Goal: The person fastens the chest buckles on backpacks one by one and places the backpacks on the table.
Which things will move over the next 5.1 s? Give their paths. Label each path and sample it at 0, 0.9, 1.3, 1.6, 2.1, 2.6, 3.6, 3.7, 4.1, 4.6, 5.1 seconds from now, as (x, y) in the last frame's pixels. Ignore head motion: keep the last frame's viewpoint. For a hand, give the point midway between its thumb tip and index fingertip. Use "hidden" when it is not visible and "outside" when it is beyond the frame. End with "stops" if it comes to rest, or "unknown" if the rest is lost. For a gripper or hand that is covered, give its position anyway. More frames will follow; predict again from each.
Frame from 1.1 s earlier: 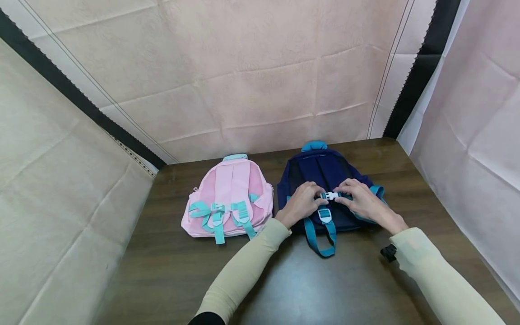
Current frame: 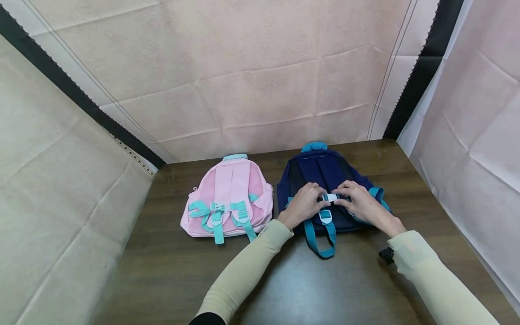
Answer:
left hand: (327, 199) (311, 199) (294, 198) (274, 192) (241, 193) (220, 197) (217, 206) (217, 206) (217, 205) stops
right hand: (333, 197) (318, 195) (300, 195) (280, 196) (258, 199) (238, 204) (227, 207) (227, 207) (227, 207) (229, 203) (229, 201)

